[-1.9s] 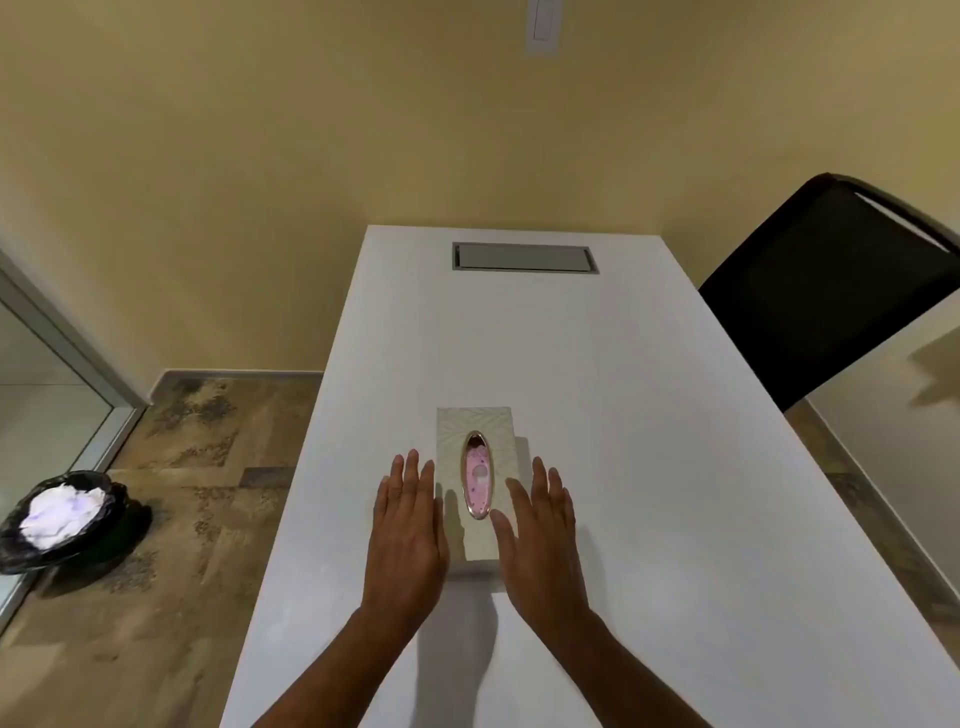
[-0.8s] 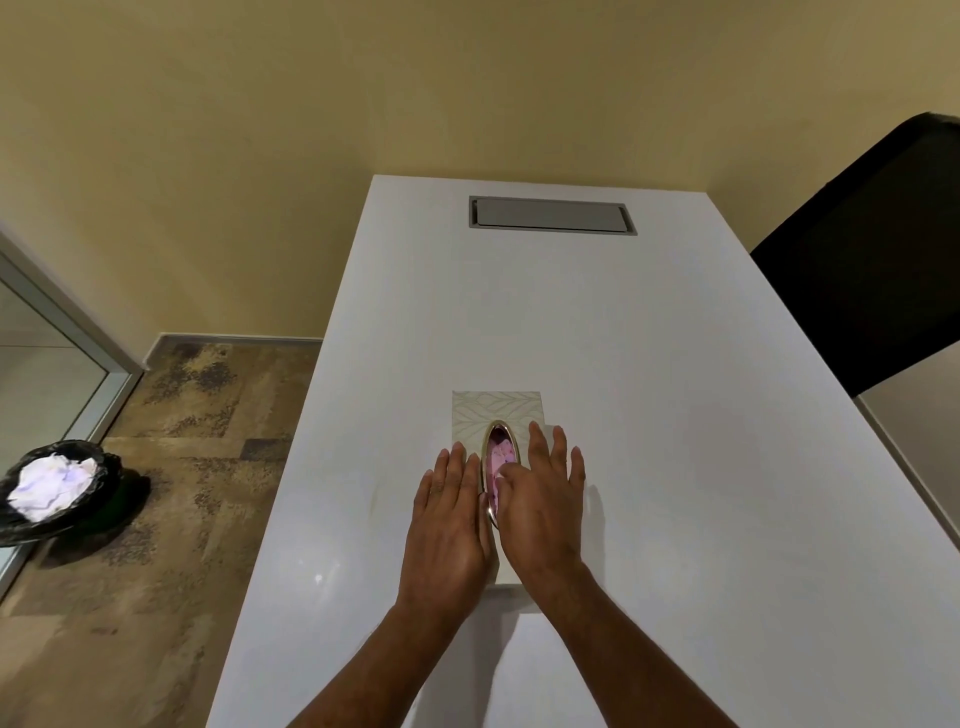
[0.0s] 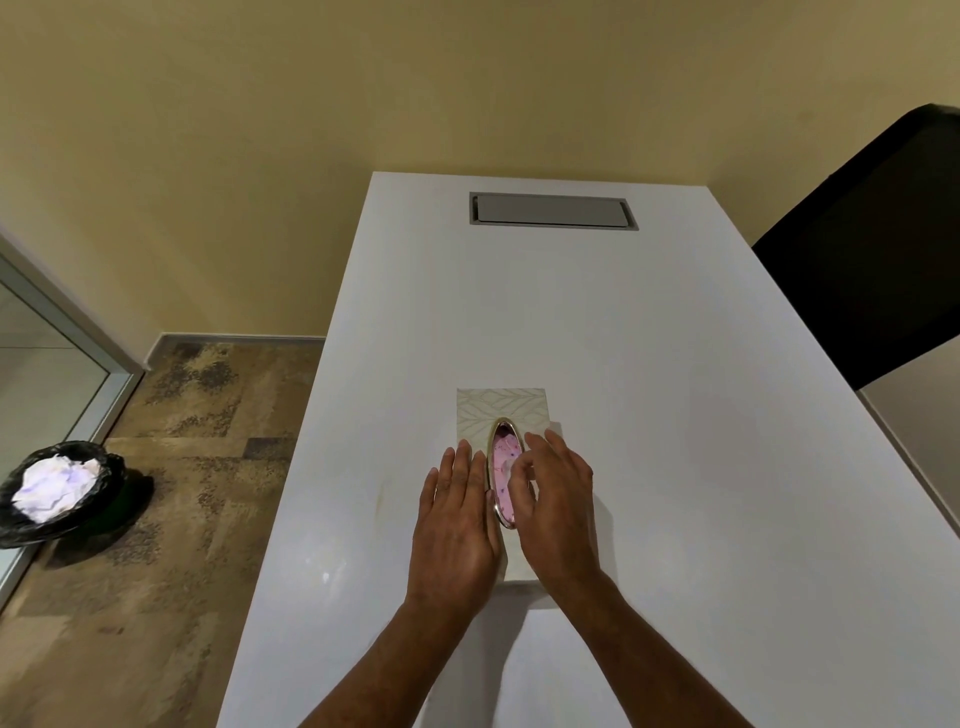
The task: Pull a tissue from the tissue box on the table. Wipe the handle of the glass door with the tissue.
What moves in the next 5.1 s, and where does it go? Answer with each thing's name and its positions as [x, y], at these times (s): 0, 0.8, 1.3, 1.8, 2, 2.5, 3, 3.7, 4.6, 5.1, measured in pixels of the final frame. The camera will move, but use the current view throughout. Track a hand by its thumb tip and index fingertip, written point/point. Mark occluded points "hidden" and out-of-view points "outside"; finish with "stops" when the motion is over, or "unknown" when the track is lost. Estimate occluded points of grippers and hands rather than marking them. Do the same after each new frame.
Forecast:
white paper tissue: [509, 470] [510, 464] [510, 461] [517, 463] [521, 450] [528, 454] [467, 459] hidden hidden hidden
left hand: [492, 502]/[479, 452] [493, 504]/[478, 454] [489, 503]/[479, 458] [485, 502]/[475, 454] [487, 507]/[476, 459] [474, 499]/[457, 448] [423, 470]/[397, 422] unknown
right hand: [517, 471]/[523, 456] [517, 454]/[520, 462] [495, 474]/[511, 439] [522, 470]/[527, 447] [527, 450]/[531, 429] [551, 441]/[546, 422] [488, 441]/[487, 424] unknown

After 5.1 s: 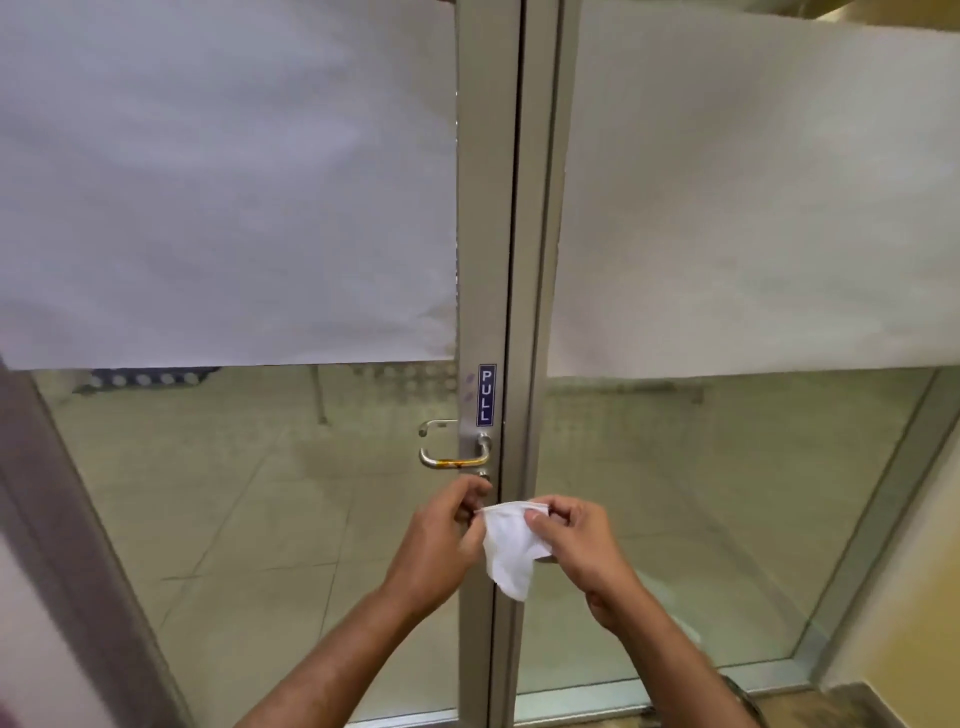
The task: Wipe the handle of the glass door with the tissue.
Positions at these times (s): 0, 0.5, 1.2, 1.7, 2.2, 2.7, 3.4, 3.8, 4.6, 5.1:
white paper tissue: [511, 545] [492, 443] [466, 396] [462, 382] [459, 381] [459, 385] [462, 362] [461, 369] [459, 359] [458, 405]
left hand: [481, 520]/[494, 498] [469, 430]/[478, 406] [435, 384]/[433, 352] [422, 367]/[421, 328] [432, 344]/[424, 313] [437, 341]/[426, 311] stops
right hand: [532, 522]/[516, 520] [502, 444]/[501, 426] [479, 383]/[470, 382] [473, 384]/[474, 373] [464, 385]/[462, 370] [462, 390]/[458, 383] [473, 366]/[466, 354] [468, 371]/[467, 361] [467, 361]/[463, 354] [462, 408]/[460, 400]

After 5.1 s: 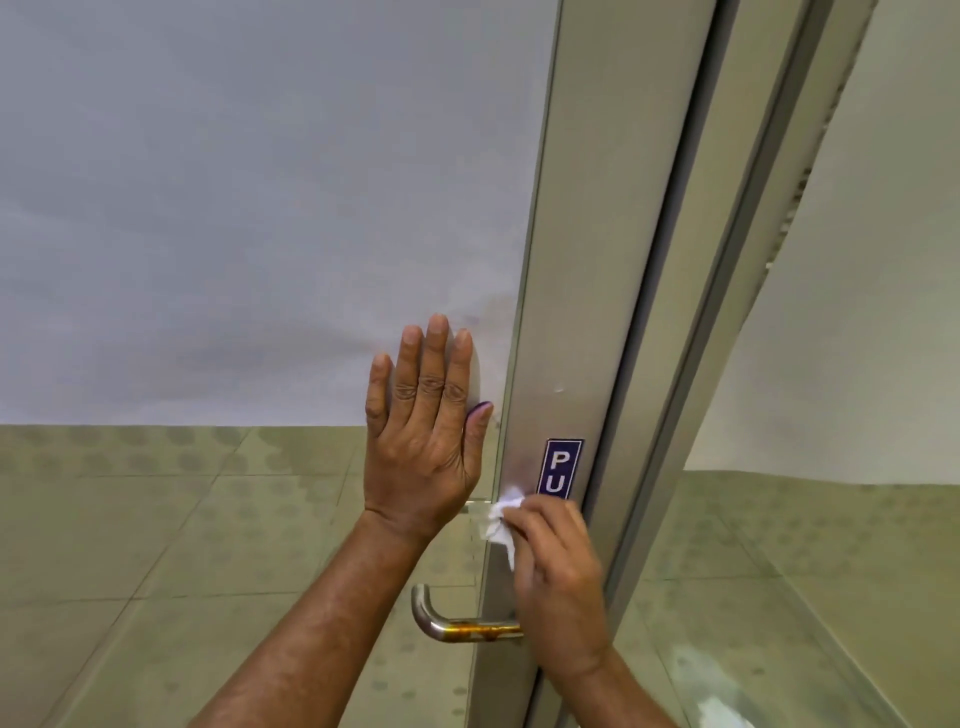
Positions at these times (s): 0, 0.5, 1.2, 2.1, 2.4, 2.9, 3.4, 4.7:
white paper tissue: [502, 521] [518, 471] [512, 528] [512, 460] [537, 452] [516, 456] [499, 528] [509, 527]
right hand: [510, 528]/[506, 509] [540, 475]/[536, 459] [518, 541]/[518, 513] [523, 470]/[516, 448] [565, 467]/[556, 442] [530, 469]/[525, 443] [501, 529]/[494, 505] [512, 529]/[512, 512]

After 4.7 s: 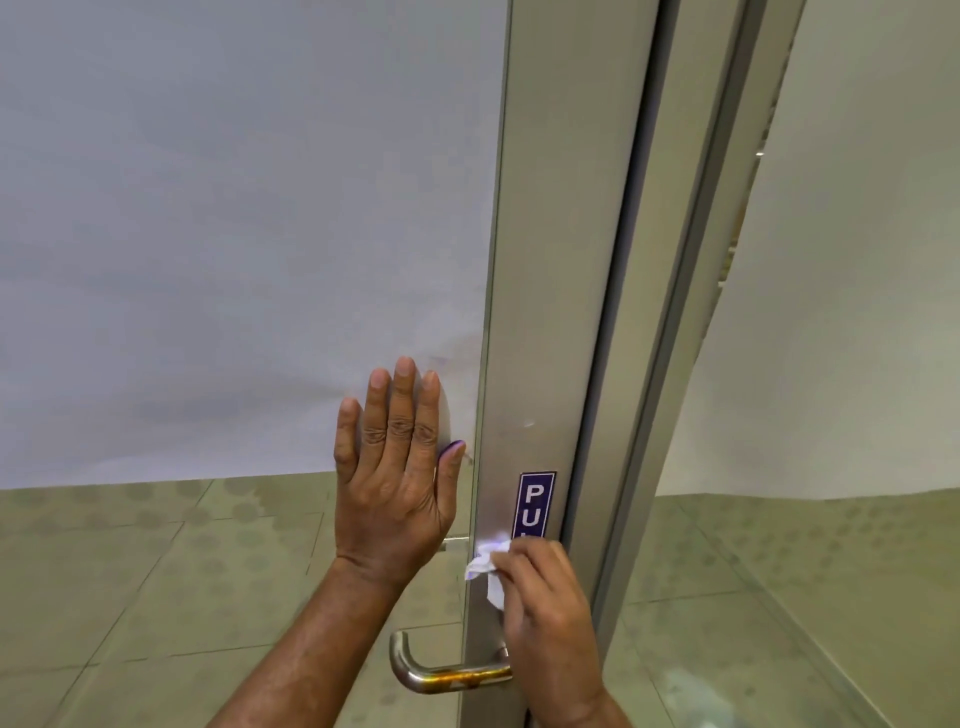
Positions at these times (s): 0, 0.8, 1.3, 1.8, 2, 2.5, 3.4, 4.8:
white paper tissue: [487, 566] [486, 528] [483, 575] [499, 562] [500, 486] [519, 629] [444, 677] [495, 663]
right hand: [491, 568]/[490, 549] [496, 538]/[491, 521] [480, 587]/[485, 560] [504, 575]/[498, 550] [524, 494]/[509, 473] [529, 613]/[515, 625] [468, 693]/[449, 666] [501, 678]/[486, 647]

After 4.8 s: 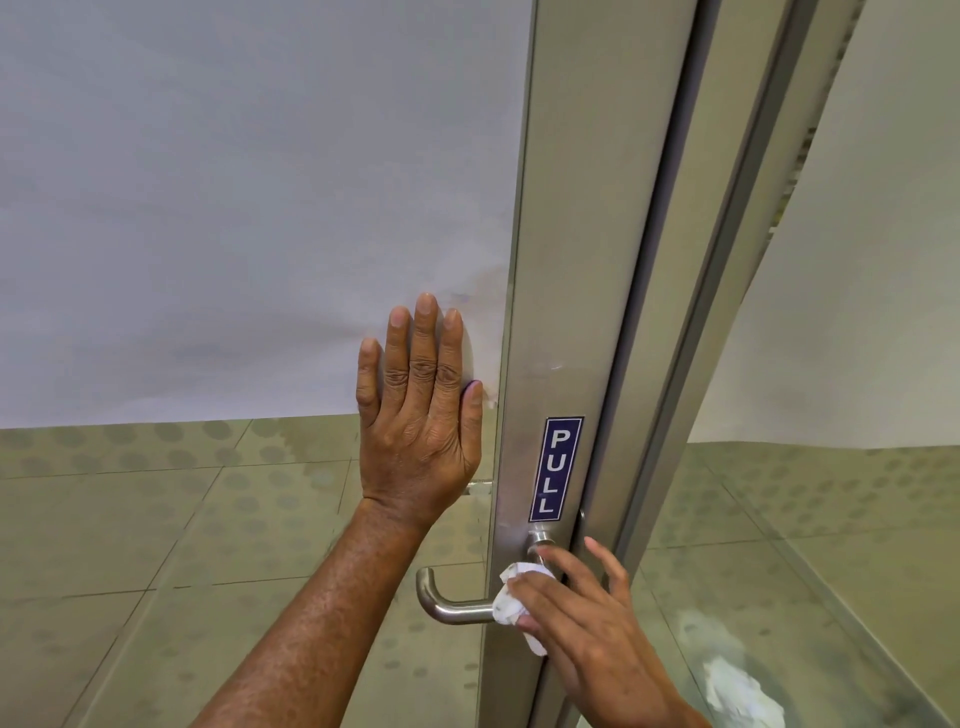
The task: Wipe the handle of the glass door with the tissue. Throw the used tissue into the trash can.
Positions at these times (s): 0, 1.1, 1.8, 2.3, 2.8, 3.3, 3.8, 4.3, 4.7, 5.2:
white paper tissue: [518, 599] [579, 608] outside outside hidden outside outside outside outside outside
left hand: [465, 378]/[437, 312] [466, 420]/[443, 342] outside outside unknown
right hand: [524, 613]/[509, 585] [575, 604]/[578, 566] outside/[723, 705] outside unknown

